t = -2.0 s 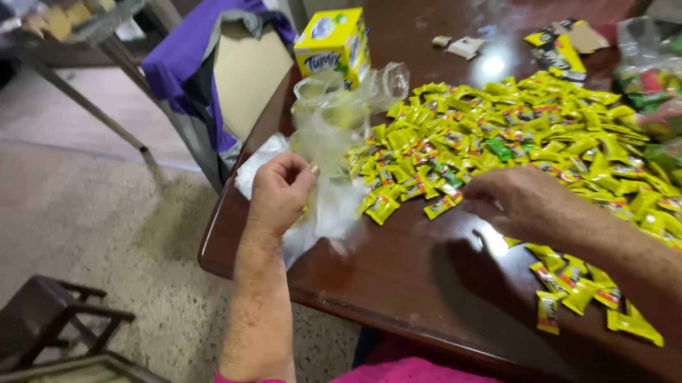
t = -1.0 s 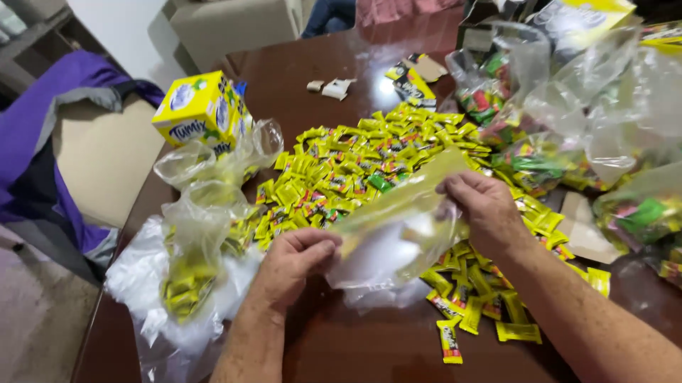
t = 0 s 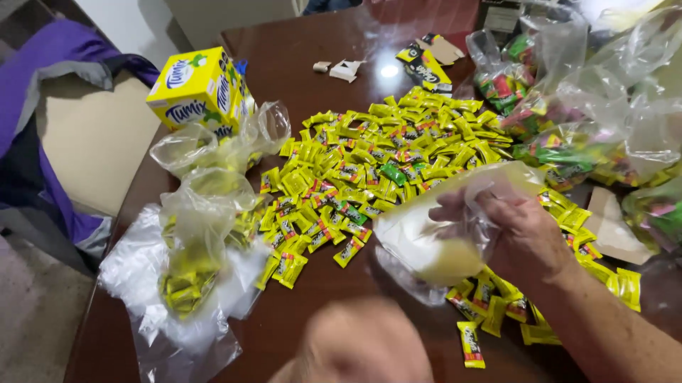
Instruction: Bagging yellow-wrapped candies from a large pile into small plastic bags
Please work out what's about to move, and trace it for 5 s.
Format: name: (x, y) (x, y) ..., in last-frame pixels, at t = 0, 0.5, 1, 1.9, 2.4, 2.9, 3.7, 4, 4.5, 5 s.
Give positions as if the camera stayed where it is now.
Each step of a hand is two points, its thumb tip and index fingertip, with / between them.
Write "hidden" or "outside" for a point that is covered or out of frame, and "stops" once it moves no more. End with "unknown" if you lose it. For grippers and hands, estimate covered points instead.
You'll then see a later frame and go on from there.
small clear plastic bag: (448, 229) (415, 214) (394, 257) (345, 279) (344, 274) (358, 273) (358, 253) (354, 252) (362, 258) (361, 259)
left hand: outside (366, 245)/(354, 251) (385, 272)/(379, 273) (319, 267)/(316, 272) (336, 253)/(331, 255) (351, 248)/(350, 250) (362, 224)/(358, 227) (355, 221)/(352, 224) (366, 226)/(362, 231) (361, 223)/(360, 229)
right hand: (483, 199)/(453, 199) (479, 172)/(479, 154) (412, 262)/(419, 265) (542, 313)/(566, 225) (447, 176)/(437, 170) (448, 184)/(440, 165) (451, 191)/(435, 172) (437, 188)/(443, 188) (454, 204)/(449, 202) (461, 173)/(443, 167)

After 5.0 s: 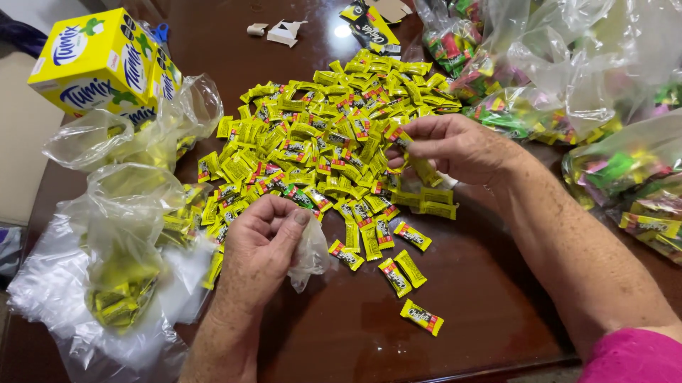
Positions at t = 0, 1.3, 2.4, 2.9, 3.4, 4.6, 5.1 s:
small clear plastic bag: (310, 253) (315, 239) (337, 232) (290, 221) (247, 218) (231, 248) (261, 249)
yellow candy with red and black label: (394, 277) (394, 277) (394, 277) (394, 277) (396, 287) (378, 325) (378, 325)
left hand: (307, 214)/(308, 221) (289, 197)/(298, 207) (319, 221)/(322, 222) (275, 213)/(282, 218) (215, 191)/(223, 203) (159, 224)/(165, 221) (207, 222)/(206, 222)
right hand: (409, 149)/(391, 144) (344, 213)/(329, 191) (317, 215)/(319, 210) (285, 221)/(284, 224) (418, 256)/(416, 248) (333, 247)/(355, 203) (364, 229)/(360, 220)

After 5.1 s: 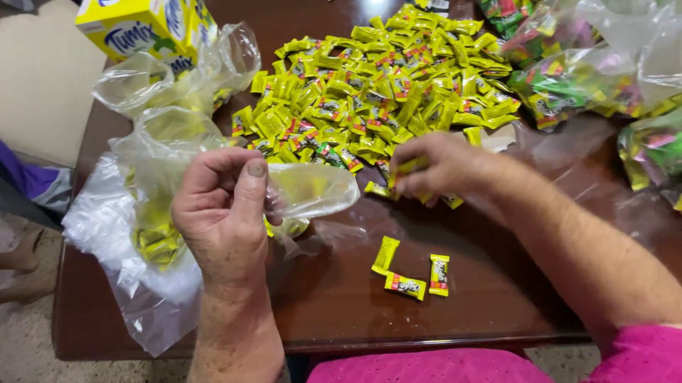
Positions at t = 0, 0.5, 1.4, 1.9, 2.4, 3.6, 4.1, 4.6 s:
small clear plastic bag: (307, 195) (328, 201) (334, 207) (298, 216) (285, 197) (321, 201) (332, 209) (336, 211)
left hand: (257, 163)/(255, 164) (286, 167)/(284, 167) (304, 166)/(309, 175) (269, 161)/(277, 173) (236, 167)/(245, 176) (277, 170)/(279, 179) (294, 171)/(301, 179) (299, 175)/(304, 180)
right hand: (399, 192)/(395, 183) (421, 138)/(403, 126) (389, 170)/(383, 164) (333, 202)/(289, 192) (435, 205)/(441, 182) (409, 232)/(415, 181) (428, 187)/(425, 189) (433, 180)/(428, 185)

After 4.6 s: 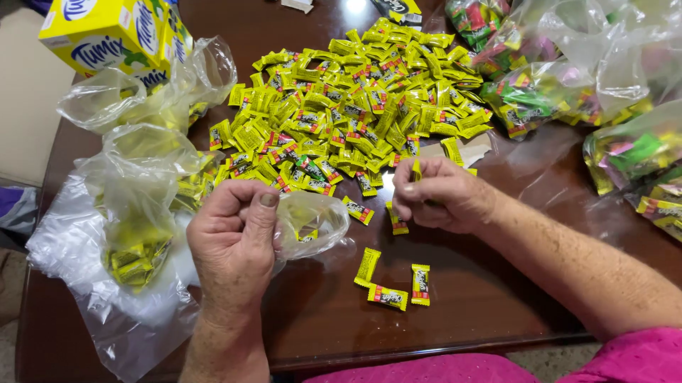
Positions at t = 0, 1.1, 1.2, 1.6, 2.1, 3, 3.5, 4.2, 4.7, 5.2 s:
small clear plastic bag: (309, 226) (331, 238) (330, 231) (296, 224) (273, 223) (235, 224) (255, 221) (286, 218) (269, 228) (267, 231)
left hand: (269, 191)/(275, 195) (308, 202)/(307, 209) (304, 195)/(310, 200) (266, 180)/(280, 189) (229, 179)/(241, 180) (165, 203)/(182, 203) (195, 196)/(207, 197) (268, 194)/(258, 180) (239, 190)/(251, 192) (234, 186)/(248, 188)
right hand: (405, 190)/(401, 195) (425, 174)/(408, 163) (412, 174)/(394, 164) (318, 226)/(307, 218) (260, 219)/(250, 198) (312, 217)/(315, 187) (355, 173)/(341, 171) (342, 204)/(339, 183) (306, 243)/(299, 229) (279, 225)/(260, 233)

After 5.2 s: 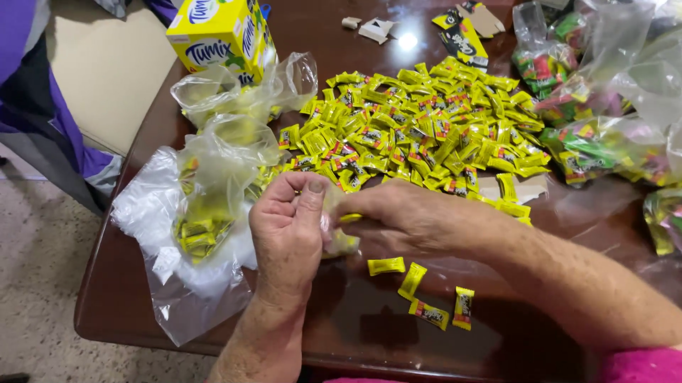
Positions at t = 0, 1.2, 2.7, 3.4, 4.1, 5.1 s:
small clear plastic bag: (338, 226) (357, 224) (372, 229) (346, 239) (306, 254) (395, 263)
yellow candy with red and black label: (464, 307) (464, 307) (457, 265) hidden hidden hidden
yellow candy with red and black label: (429, 314) (429, 314) (447, 272) hidden hidden hidden
plain yellow wrapped candy: (412, 281) (412, 281) (444, 274) hidden hidden hidden
left hand: (319, 180)/(327, 185) (343, 191)/(340, 202) (357, 198)/(353, 204) (326, 206)/(322, 193) (241, 257)/(240, 256) (386, 243)/(386, 246)
right hand: (352, 221)/(333, 226) (388, 223)/(392, 211) (453, 273)/(442, 268) (341, 250)/(346, 242) (338, 195)/(332, 181) (390, 178)/(347, 166)

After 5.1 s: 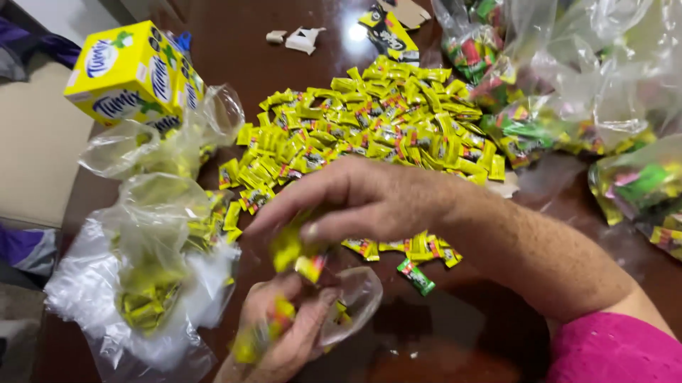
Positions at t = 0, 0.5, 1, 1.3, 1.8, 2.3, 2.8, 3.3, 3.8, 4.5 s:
small clear plastic bag: (346, 306) (350, 310) (350, 293) (341, 303) (340, 303) (322, 300) (317, 304) (320, 318) (300, 288) (296, 293)
yellow wrapped candy: (254, 343) hidden hidden hidden hidden outside outside outside hidden hidden
left hand: (331, 288)/(336, 288) (345, 264)/(349, 268) (335, 256)/(339, 259) (342, 262)/(335, 247) (333, 256)/(331, 246) (312, 251)/(309, 241) (302, 246)/(301, 247) (306, 239)/(318, 244) (276, 233)/(280, 225) (265, 238)/(274, 228)
right hand: (302, 239)/(257, 231) (380, 158)/(354, 143) (383, 176)/(353, 152) (382, 171)/(358, 146) (378, 160)/(363, 149) (342, 236)/(336, 224) (334, 203)/(329, 203) (338, 280)/(323, 266) outside (348, 233)/(367, 213)

